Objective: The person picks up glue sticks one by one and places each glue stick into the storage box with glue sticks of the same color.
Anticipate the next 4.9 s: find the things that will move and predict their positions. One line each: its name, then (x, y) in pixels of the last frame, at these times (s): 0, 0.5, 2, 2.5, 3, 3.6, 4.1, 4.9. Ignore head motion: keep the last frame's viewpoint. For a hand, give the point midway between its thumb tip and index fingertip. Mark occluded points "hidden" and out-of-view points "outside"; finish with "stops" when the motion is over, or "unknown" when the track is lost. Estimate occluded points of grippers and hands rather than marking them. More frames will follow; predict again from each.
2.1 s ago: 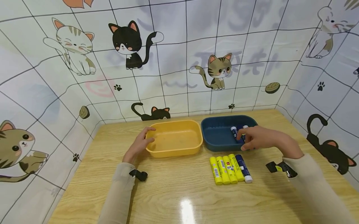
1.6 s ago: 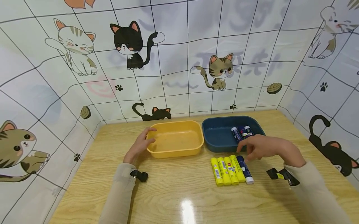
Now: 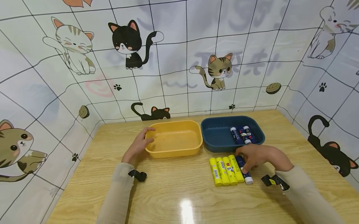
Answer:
dark blue glue stick: (244, 170) (246, 171) (252, 171) (251, 163) (248, 155) (243, 138) (236, 130) (233, 133)
right hand: (241, 165) (243, 166) (246, 168) (244, 160) (241, 152) (236, 134) (231, 126) (230, 128)

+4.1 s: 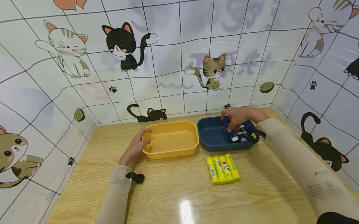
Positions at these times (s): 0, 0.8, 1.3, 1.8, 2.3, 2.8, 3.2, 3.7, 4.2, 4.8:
dark blue glue stick: (231, 129) (229, 133) (230, 136) stops
right hand: (226, 126) (225, 127) (228, 130) (229, 130) (231, 127) (233, 135) (233, 150) (234, 162) stops

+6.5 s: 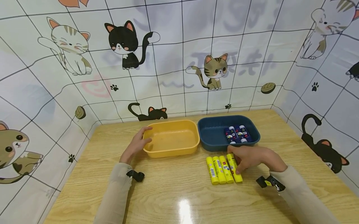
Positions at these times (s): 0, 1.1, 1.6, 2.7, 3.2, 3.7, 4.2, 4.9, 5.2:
yellow glue stick: (234, 168) (236, 166) (226, 156) (193, 128) (186, 133) (187, 136) (189, 138) stops
right hand: (234, 166) (236, 161) (227, 152) (193, 122) (187, 127) (187, 129) (188, 131) (188, 131) (184, 131)

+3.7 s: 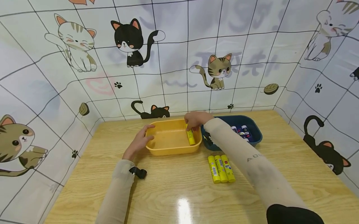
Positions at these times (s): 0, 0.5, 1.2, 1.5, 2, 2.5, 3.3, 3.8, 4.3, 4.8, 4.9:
right hand: (189, 128) (191, 130) (191, 130) (187, 130) (202, 128) (220, 148) (225, 160) (225, 163) (226, 165) stops

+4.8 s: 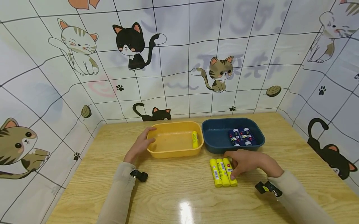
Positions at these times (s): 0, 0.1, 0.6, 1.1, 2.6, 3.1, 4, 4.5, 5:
yellow glue stick with red logo: (230, 172) (230, 172) (233, 171) (233, 168) (222, 153) (208, 140) (189, 130) (186, 134) (187, 136)
right hand: (228, 170) (228, 170) (231, 170) (231, 165) (221, 148) (207, 136) (188, 125) (185, 128) (186, 131)

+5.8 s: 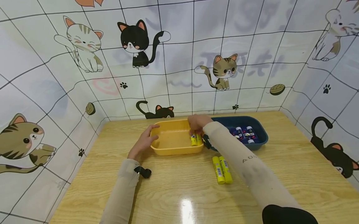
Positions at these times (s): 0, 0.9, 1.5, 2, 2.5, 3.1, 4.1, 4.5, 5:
right hand: (193, 133) (192, 133) (196, 130) (211, 144) (218, 155) (221, 164) (225, 168) stops

